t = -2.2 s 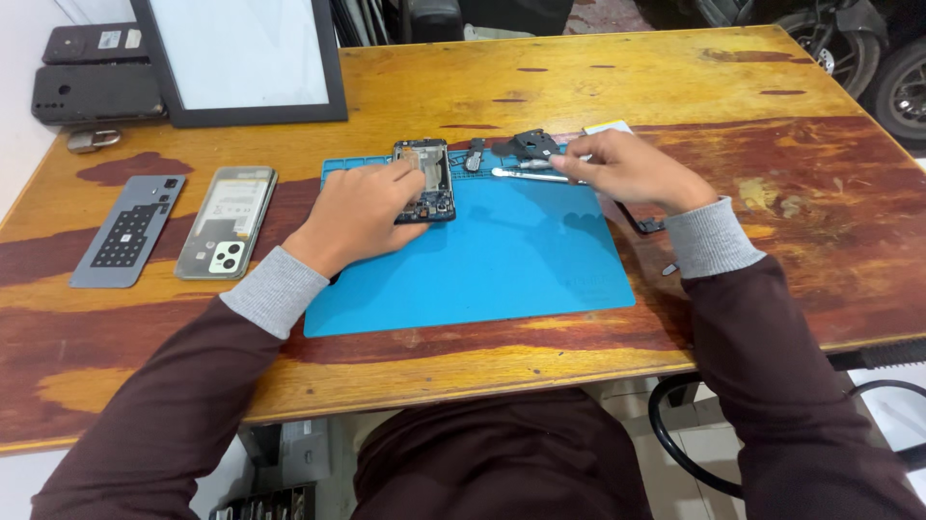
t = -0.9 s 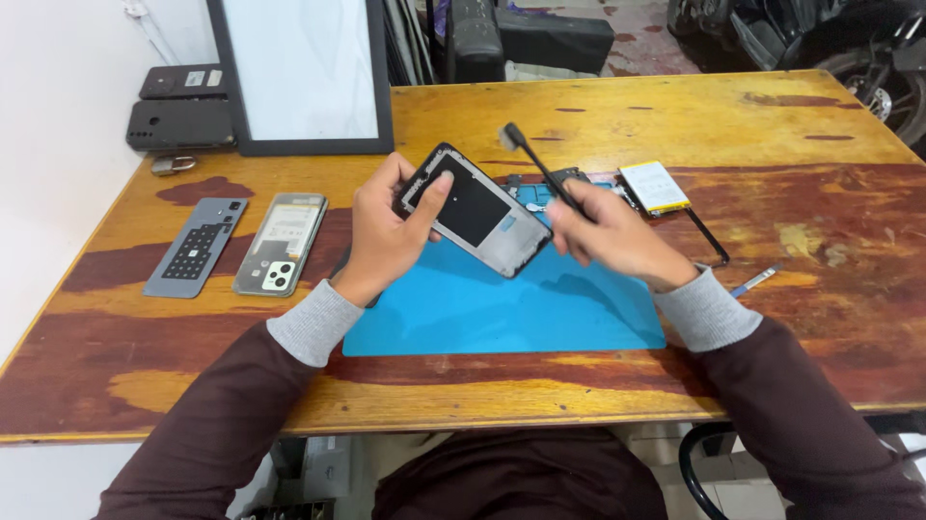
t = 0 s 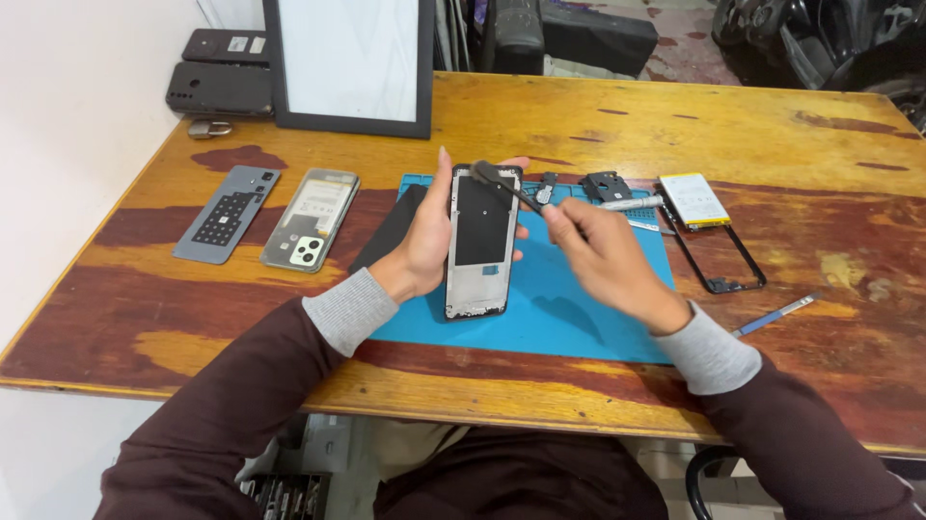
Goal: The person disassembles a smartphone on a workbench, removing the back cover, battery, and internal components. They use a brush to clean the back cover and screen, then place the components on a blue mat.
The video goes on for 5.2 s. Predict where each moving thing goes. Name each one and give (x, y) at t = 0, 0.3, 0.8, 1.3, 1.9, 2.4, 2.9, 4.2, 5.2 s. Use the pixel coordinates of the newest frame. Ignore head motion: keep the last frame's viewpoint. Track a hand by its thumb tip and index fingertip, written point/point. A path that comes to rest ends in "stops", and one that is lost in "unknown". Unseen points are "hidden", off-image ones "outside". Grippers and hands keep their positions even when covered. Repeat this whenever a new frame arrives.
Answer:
phone midframe with orange flex cable: (482, 241) (470, 228) (470, 233) (491, 269) (498, 273) (495, 273) (497, 270) (488, 288) (467, 302)
black cleaning brush: (532, 205) (514, 280) (625, 167) (554, 212) (565, 241) stops
blue-handled metal pry tool: (774, 315) (774, 315) (774, 315) (774, 315) (774, 315) (774, 315) (774, 315) (685, 276) (581, 250)
phone motherboard: hidden hidden (519, 252) (523, 276) (531, 277) (526, 277) (527, 274) (523, 264) (506, 260)
left hand: (439, 151)/(524, 163) (426, 141)/(510, 151) (532, 313)/(536, 201) (536, 318)/(533, 236) (538, 314)/(536, 256) (525, 310)/(530, 255) (523, 308)/(529, 251) (531, 297)/(508, 239) (518, 291)/(498, 264)
right hand: (548, 216)/(560, 244) (527, 280)/(554, 291) (610, 208)/(629, 240) (546, 256)/(574, 254) (633, 216)/(629, 207) (649, 222)/(638, 214) (753, 227)/(762, 214) (722, 252)/(720, 244) (575, 261)/(583, 266)

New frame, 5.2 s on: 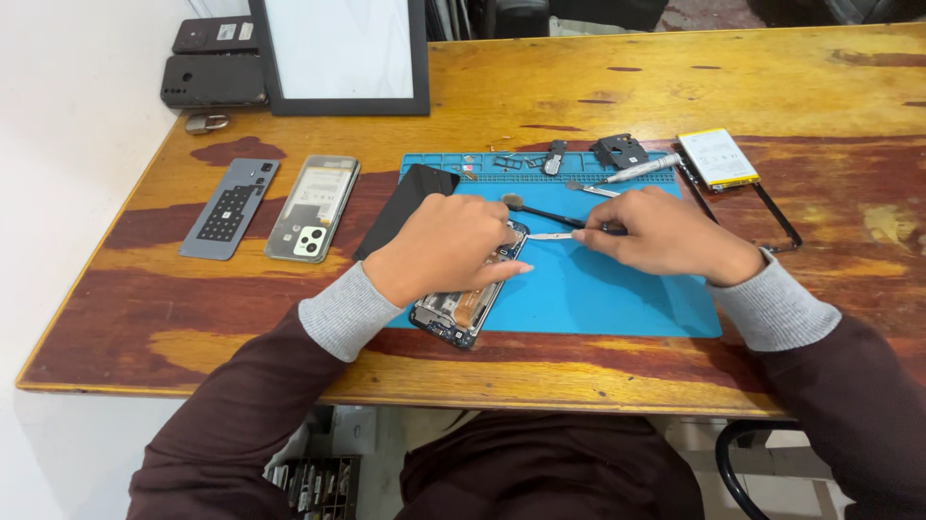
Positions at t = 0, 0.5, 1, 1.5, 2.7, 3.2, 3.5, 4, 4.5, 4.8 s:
blue-handled metal pry tool: (573, 235) (567, 238) (565, 236) (569, 235) (557, 258) (562, 254) (563, 251) (560, 243) (551, 233) (553, 229)
left hand: (521, 276)/(499, 247) (512, 268)/(489, 227) (515, 271)/(491, 235) (515, 272)/(493, 234) (487, 249)/(505, 216) (482, 247)/(495, 214) (484, 253)/(499, 225) (489, 257)/(494, 231) stops
right hand: (581, 240)/(590, 245) (573, 238)/(585, 245) (567, 237)/(583, 242) (566, 240)/(579, 241) (559, 265)/(559, 265) (556, 265)/(559, 267) (557, 257)/(560, 258) (551, 241)/(556, 240) (543, 232)/(549, 225) (539, 226)/(553, 227)

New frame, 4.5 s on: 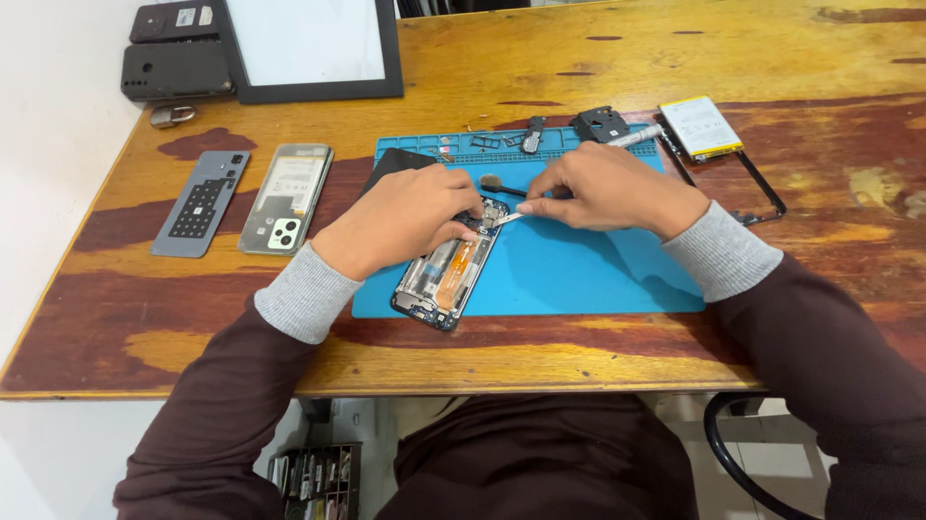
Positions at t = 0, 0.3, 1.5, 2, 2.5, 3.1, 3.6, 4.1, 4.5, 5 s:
phone midframe with orange flex cable: (449, 264) (449, 264) (447, 265) (462, 269) (464, 263) (451, 263) (451, 263) (455, 261) (445, 239) (450, 196)
blue-handled metal pry tool: (524, 212) (526, 208) (542, 168) (503, 211) (499, 211) (501, 198) (548, 205) (559, 213) (567, 168) (545, 194)
phone motherboard: (485, 215) (484, 215) (481, 217) (487, 214) (483, 211) (494, 198) (537, 206) (542, 244) stops
left hand: (470, 242)/(474, 215) (470, 243)/(474, 217) (470, 263)/(459, 242) (486, 304)/(457, 265) (482, 308)/(454, 263) (472, 194)/(446, 203) (461, 168)/(416, 183) (498, 275)/(437, 169) (481, 255)/(443, 174) (481, 175)/(491, 143)
right hand: (526, 212)/(533, 205) (523, 206)/(538, 207) (548, 157)/(583, 174) (499, 240)/(496, 192) (495, 241)/(495, 192) (489, 225)/(494, 186) (555, 227)/(542, 191) (567, 253)/(557, 215) (581, 178)/(576, 153) (564, 206)/(559, 194)

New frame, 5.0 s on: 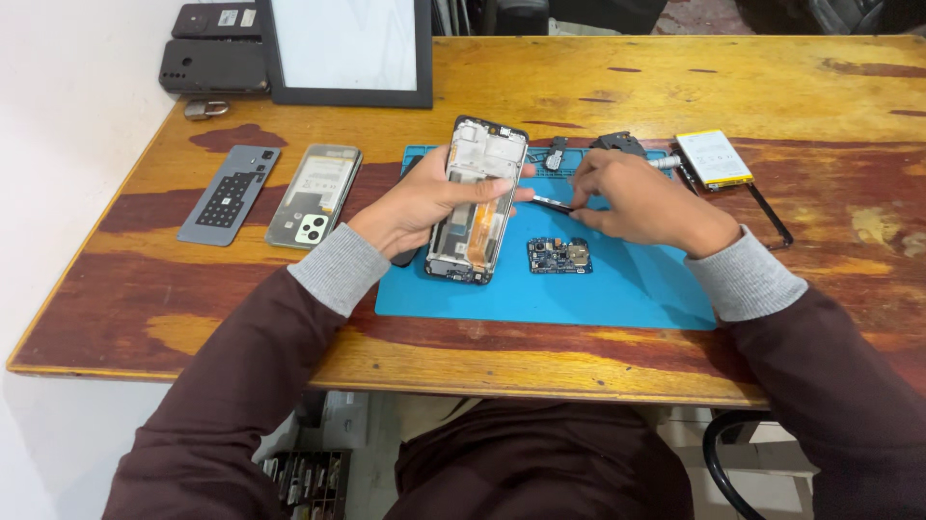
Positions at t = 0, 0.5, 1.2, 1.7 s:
black cleaning brush: (561, 208) (561, 202) (516, 175) (522, 163)
left hand: (507, 184)/(515, 155) (421, 105)/(511, 119) (414, 117)/(517, 126) (413, 121)/(519, 129)
right hand: (579, 219)/(575, 208) (569, 218)/(566, 201) (536, 191)/(544, 184) (543, 177)/(575, 190)

